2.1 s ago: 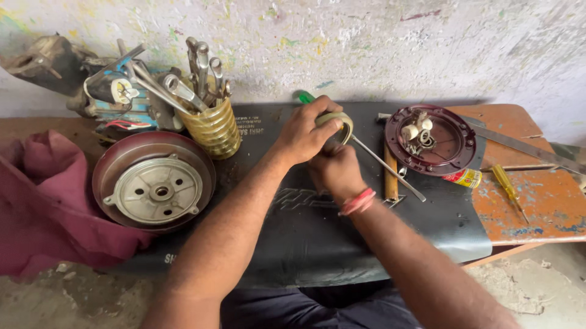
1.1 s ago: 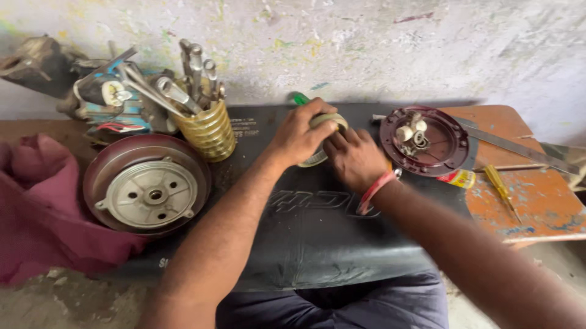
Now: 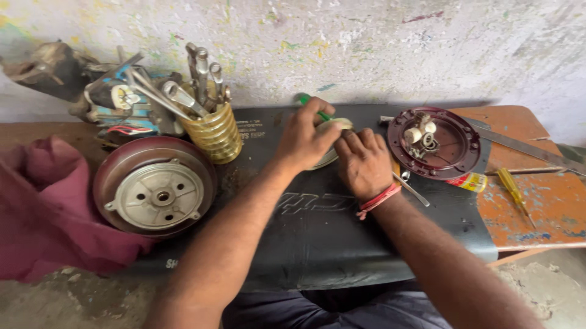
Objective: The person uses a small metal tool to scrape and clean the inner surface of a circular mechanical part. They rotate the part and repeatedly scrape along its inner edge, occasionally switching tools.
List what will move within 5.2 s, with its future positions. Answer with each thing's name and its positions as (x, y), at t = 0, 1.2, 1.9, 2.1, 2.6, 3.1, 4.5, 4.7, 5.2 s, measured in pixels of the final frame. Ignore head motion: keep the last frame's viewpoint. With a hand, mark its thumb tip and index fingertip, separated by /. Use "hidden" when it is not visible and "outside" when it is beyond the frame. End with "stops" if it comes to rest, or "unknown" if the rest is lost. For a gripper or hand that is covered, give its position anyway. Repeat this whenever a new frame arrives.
flat brown abrasive strip: hidden (334, 144) (425, 148) (475, 147) (443, 141) stops
small yellow screwdriver: (515, 193) (515, 193) (515, 193) (522, 188) (535, 179) (355, 132) (353, 159) stops
left hand: (335, 123)/(329, 113) (338, 120)/(333, 118) (338, 122)/(334, 115) (341, 122)/(337, 113) (330, 121)/(331, 107) (337, 115)/(330, 132) (340, 109)/(333, 134) (342, 109)/(332, 135) (341, 108)/(335, 130)
right hand: (344, 155)/(336, 137) (315, 169)/(313, 157) (404, 147)/(405, 153) (488, 131)/(488, 123) (534, 177)/(539, 183) (347, 145)/(350, 135) (349, 172)/(342, 158) stops

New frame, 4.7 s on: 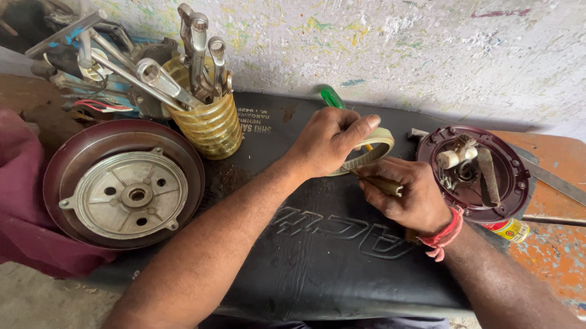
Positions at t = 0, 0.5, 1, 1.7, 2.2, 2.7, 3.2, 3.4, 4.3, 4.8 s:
left hand: (375, 121)/(356, 147) (374, 120)/(361, 141) (376, 121)/(358, 143) (373, 122)/(352, 147) (356, 123)/(358, 132) (361, 131)/(364, 119) (362, 132)/(366, 122) stops

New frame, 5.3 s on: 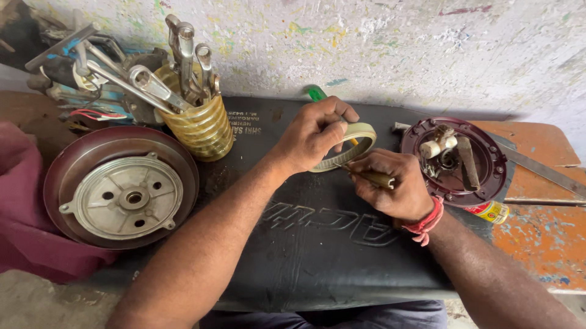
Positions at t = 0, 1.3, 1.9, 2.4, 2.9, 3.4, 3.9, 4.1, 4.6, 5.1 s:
small yellow screwdriver: (372, 176) (360, 177) (360, 176) (364, 187) (372, 175) (364, 175) (366, 176) (372, 173) (365, 176) (361, 173)
left hand: (342, 128)/(353, 122) (358, 125)/(350, 119) stops
right hand: (360, 183)/(355, 169) (352, 185)/(346, 171) (351, 183)/(345, 169) (354, 191)/(347, 179) (359, 180)/(356, 167) (355, 182)/(349, 168) (356, 183)/(350, 171) (357, 178)/(354, 166) (352, 183)/(349, 168) (349, 182)/(345, 170)

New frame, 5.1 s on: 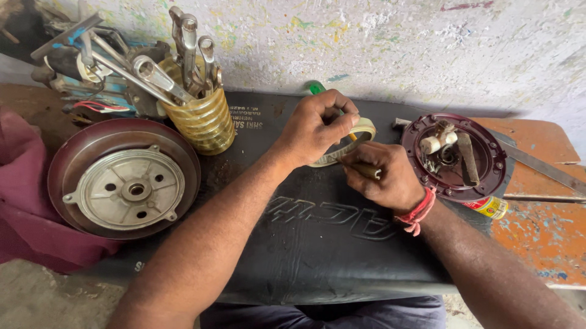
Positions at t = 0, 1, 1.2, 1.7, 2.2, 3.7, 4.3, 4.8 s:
small yellow screwdriver: (362, 168) (376, 170) (375, 170) (364, 173) (360, 172) (362, 172) (364, 172) (377, 166)
left hand: (357, 120)/(353, 119) (341, 118)/(348, 111) (358, 129)/(350, 111) (362, 124)/(353, 109) stops
right hand: (350, 177)/(346, 165) (361, 177)/(358, 165) (361, 178)/(356, 165) (354, 180)/(348, 164) (351, 178)/(344, 164) (352, 176)/(345, 164) (353, 176)/(346, 164) (359, 171)/(356, 161)

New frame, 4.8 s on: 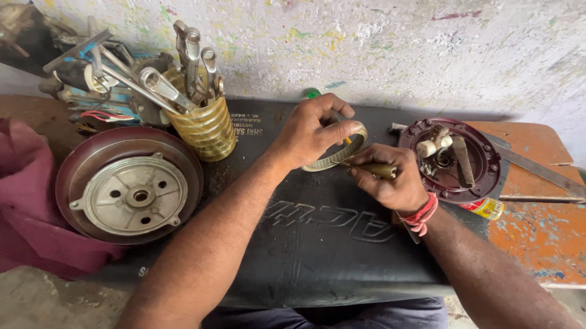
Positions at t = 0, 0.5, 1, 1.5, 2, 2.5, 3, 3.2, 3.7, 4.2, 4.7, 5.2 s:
small yellow screwdriver: (374, 169) (360, 177) (356, 174) (356, 173) (358, 177) (359, 174) (357, 174) (355, 171) (358, 173) (355, 172) (367, 173) (360, 174)
left hand: (355, 128)/(347, 118) (355, 132)/(348, 119) (355, 132)/(348, 120) (356, 134)/(348, 121) (357, 133)/(349, 122) (356, 135)/(349, 122) (355, 132)/(347, 121) (355, 133)/(349, 121) (356, 133)/(347, 121) (356, 134)/(349, 122) (342, 134)/(349, 124) (356, 132)/(351, 123)
right hand: (356, 174)/(353, 165) (348, 182)/(343, 170) (346, 179)/(340, 166) (346, 180)/(340, 166) (347, 183)/(342, 173) (346, 181)/(342, 169) (346, 182)/(343, 171) (345, 178)/(342, 167) (347, 180)/(342, 169) (344, 180)/(339, 166) (353, 180)/(350, 169) (351, 181)/(346, 168)

